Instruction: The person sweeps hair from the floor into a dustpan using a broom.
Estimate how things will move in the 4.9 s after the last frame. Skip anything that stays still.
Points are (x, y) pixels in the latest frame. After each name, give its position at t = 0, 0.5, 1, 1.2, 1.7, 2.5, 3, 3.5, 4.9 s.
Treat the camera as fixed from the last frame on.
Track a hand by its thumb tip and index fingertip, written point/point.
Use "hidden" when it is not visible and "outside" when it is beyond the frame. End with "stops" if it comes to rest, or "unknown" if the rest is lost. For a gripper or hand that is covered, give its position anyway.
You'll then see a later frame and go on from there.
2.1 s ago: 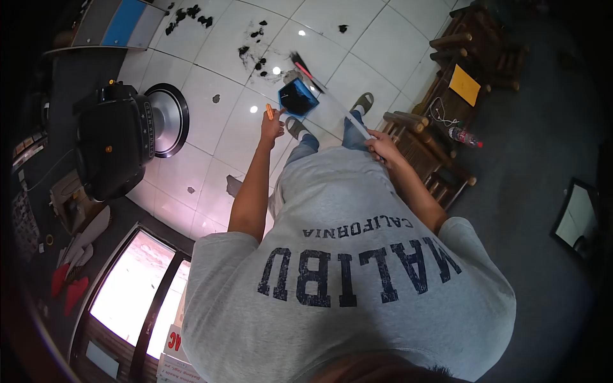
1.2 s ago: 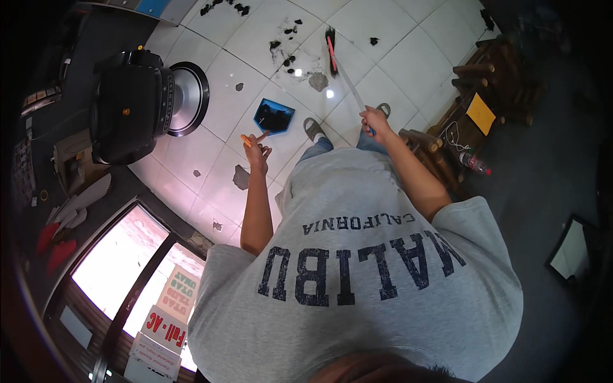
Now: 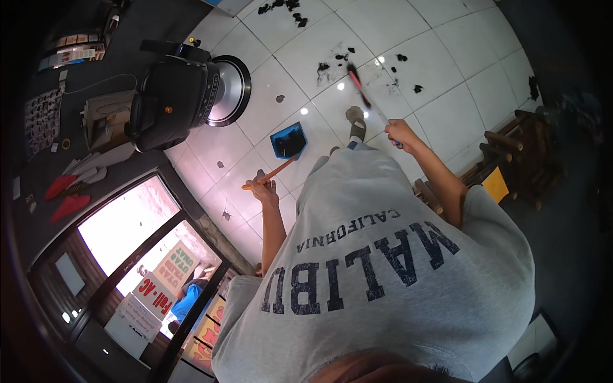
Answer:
red broom with black bristles: (360, 87) (312, 73) (354, 68) (343, 102) (357, 82) (334, 53) (390, 31) (401, 35) (391, 44)
blue dustpan with orange handle: (288, 142) (278, 117) (277, 97) (280, 92) (270, 87) (289, 80) (336, 68) (365, 60) outside
left hand: (246, 181)/(257, 176) (240, 150)/(248, 149) (248, 119)/(254, 122) (241, 109)/(249, 112) (241, 109)/(249, 113) (257, 107)/(265, 111) (299, 86)/(304, 93) (324, 69)/(329, 76) unknown
right hand: (386, 130)/(387, 132) (352, 87)/(357, 87) (386, 137)/(390, 126) (379, 164)/(384, 154) (382, 144)/(386, 136) (374, 57)/(379, 58) (432, 64)/(436, 69) (432, 78)/(435, 83) (417, 86)/(415, 89)

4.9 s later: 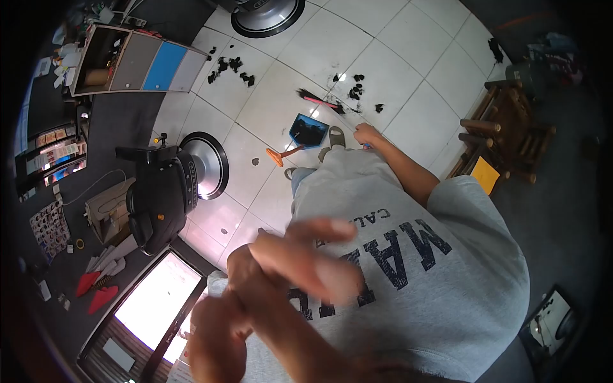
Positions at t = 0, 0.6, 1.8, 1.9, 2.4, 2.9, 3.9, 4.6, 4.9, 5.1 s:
red broom with black bristles: (322, 102) (320, 103) (319, 101) (320, 102) (320, 101) (320, 100) (315, 99) (285, 82) (305, 98) (297, 97)
blue dustpan with orange handle: (308, 132) (308, 132) (308, 132) (308, 132) (308, 132) (308, 132) (308, 132) (299, 127) (293, 130) (292, 132)
left hand: (287, 251)/(275, 267) (271, 381)/(274, 349) (242, 369)/(238, 355) (244, 363)/(259, 340) (230, 358)/(248, 310) (198, 362)/(171, 344) (185, 366)/(181, 351) (274, 146)/(273, 152) (273, 148)/(281, 153) (269, 159)/(278, 164)
right hand: (360, 137)/(360, 139) (357, 136)/(357, 139) (359, 135)/(356, 134) (360, 133)/(357, 132) (359, 133)/(357, 134) (360, 131)/(359, 133) (356, 129)/(354, 129) (329, 112)/(329, 107) (356, 122)/(354, 119) (356, 123)/(352, 117)

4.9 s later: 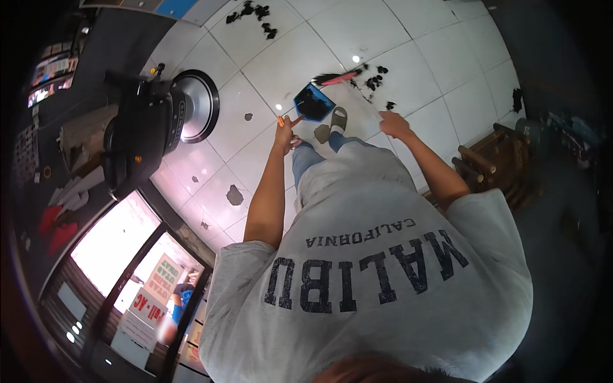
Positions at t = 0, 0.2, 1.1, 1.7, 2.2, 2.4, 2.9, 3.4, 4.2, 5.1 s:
red broom with black bristles: (340, 79) (335, 75) (353, 61) (353, 47) (360, 90) (328, 74) (322, 84) (355, 96) (396, 116) (418, 117)
blue dustpan with orange handle: (312, 104) (310, 106) (302, 112) (320, 75) (304, 68) (309, 68) (307, 66) (319, 71) (368, 89) (374, 92)
left hand: (288, 118)/(294, 125) (279, 127)/(286, 135) (265, 132)/(275, 141) (275, 73)/(278, 87) (294, 49)/(291, 63) (302, 51)/(298, 63) (299, 49)/(295, 62) (311, 53)/(305, 67) (369, 76)/(358, 87) (369, 74)/(359, 86)
right hand: (383, 123)/(381, 118) (386, 126)/(382, 117) (422, 132)/(418, 118) (363, 115)/(367, 108) (349, 139)/(348, 138) (329, 129)/(330, 126) (329, 147)/(330, 141) (348, 147)/(351, 147) (406, 169)/(404, 165) (421, 185)/(419, 179)

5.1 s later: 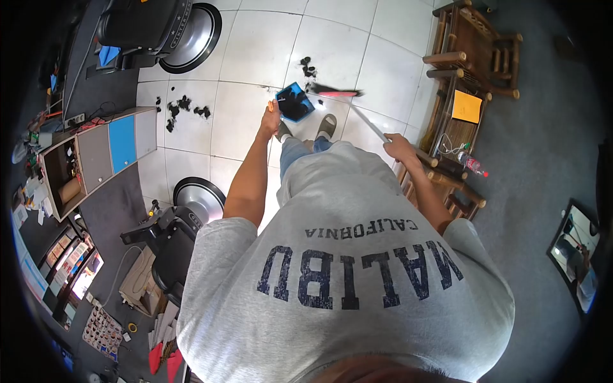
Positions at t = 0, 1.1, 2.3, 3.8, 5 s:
red broom with black bristles: (339, 94) (301, 106) (337, 130) (250, 85) (252, 20)
blue dustpan with orange handle: (294, 103) (272, 106) (253, 109) (215, 137) (244, 101)
left hand: (274, 100)/(277, 113) (255, 96)/(261, 107) (225, 112)/(235, 124) (189, 172)/(205, 168) (225, 159)/(242, 152)
right hand: (389, 147)/(386, 141) (328, 154)/(331, 149) (365, 176)/(363, 179) (286, 84)/(288, 89) (324, 26)/(325, 24)

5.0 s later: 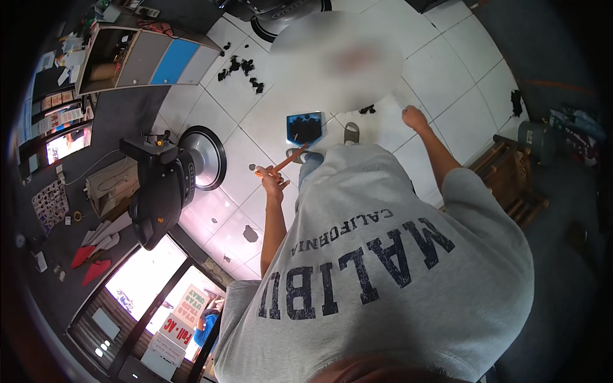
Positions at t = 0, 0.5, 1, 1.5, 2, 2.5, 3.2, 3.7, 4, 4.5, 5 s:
red broom with black bristles: (356, 59) (343, 73) (333, 83) (327, 75) (299, 91) (293, 111) (290, 110) (350, 163) (316, 148) (257, 124) (229, 129)
blue dustpan with orange handle: (304, 129) (311, 128) (310, 126) (310, 125) (309, 126) (305, 127) (292, 130) (259, 145) (238, 158) (217, 167) (221, 153)
left hand: (258, 166)/(274, 167) (275, 153)/(288, 156) (287, 146)/(285, 150) (293, 150)/(284, 156) (288, 149)/(283, 153) (286, 154)/(281, 158) (274, 144)/(272, 147) (232, 164)/(235, 168) (217, 174)/(223, 179) (207, 185)/(212, 188) (211, 180)/(216, 181)
right hand: (405, 111)/(407, 108) (376, 115)/(375, 114) (349, 131)/(351, 130) (364, 130)/(361, 124) (352, 140)/(348, 134) (360, 152)/(355, 147) (356, 173)/(356, 162) (357, 207)/(356, 208) (324, 155)/(326, 157) (283, 124)/(287, 127) (271, 118)/(276, 115)

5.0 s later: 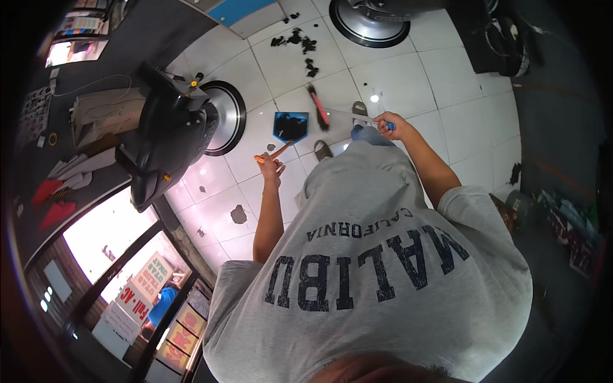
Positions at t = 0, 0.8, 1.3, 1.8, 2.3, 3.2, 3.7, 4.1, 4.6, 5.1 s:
red broom with black bristles: (320, 107) (302, 52) (277, 73) (267, 74) (254, 97) (252, 86) (255, 100) (258, 103) (250, 92) (238, 101)
blue dustpan with orange handle: (290, 127) (294, 98) (268, 99) (250, 114) (250, 121) stops
left hand: (266, 153)/(269, 156) (271, 140)/(274, 143) (237, 115)/(242, 120) (230, 134)/(235, 137) (236, 136)/(239, 138) (236, 134)/(239, 135) (238, 137)/(241, 137) (238, 138)/(242, 140) (241, 137)/(246, 137) (237, 139)/(241, 141)
right hand: (374, 119)/(382, 121) (343, 73)/(345, 75) (324, 88)/(324, 90) (313, 91)/(312, 88) (307, 97)/(305, 93) (312, 87)/(309, 82) (314, 93)/(307, 91) (312, 93)/(307, 90) (298, 92)/(298, 90) (294, 101)/(293, 96)

